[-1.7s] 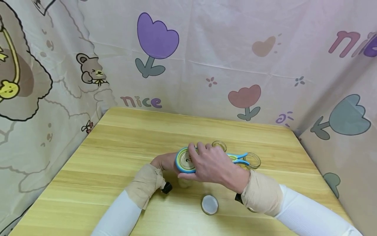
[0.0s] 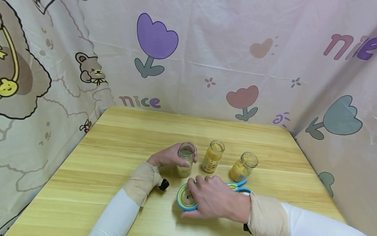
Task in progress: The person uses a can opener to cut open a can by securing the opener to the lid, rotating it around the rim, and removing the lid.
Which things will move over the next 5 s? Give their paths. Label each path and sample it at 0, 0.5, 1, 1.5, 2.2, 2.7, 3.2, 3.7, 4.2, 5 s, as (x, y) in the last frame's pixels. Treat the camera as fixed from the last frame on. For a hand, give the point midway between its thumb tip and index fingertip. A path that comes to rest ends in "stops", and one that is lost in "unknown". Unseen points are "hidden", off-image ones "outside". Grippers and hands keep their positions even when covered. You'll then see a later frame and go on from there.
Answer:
blue and yellow jar opener: (212, 193) (208, 195) (202, 202) stops
round metal jar lid with white inside: (188, 197) (185, 197) hidden hidden (181, 208) (184, 204) stops
right hand: (184, 204) (181, 208) (177, 211) (171, 211) (177, 210) stops

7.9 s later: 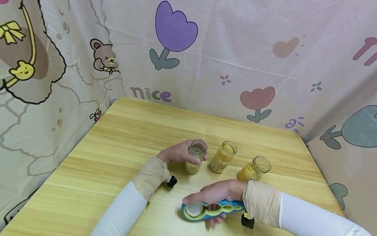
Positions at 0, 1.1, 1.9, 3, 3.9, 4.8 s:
blue and yellow jar opener: (213, 210) (213, 210) (215, 208) (229, 203) (247, 202) (259, 205)
round metal jar lid with white inside: (194, 208) (181, 196) stops
right hand: (188, 212) (191, 211) (190, 208) (204, 202) (223, 198) (236, 196)

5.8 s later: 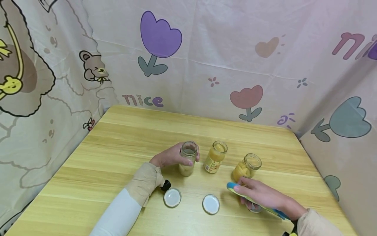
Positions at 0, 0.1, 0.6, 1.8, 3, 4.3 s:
blue and yellow jar opener: (257, 201) (258, 202) (261, 203) (283, 210) (285, 205) (287, 213)
right hand: (234, 194) (235, 194) (237, 194) (258, 195) (266, 197) (262, 207)

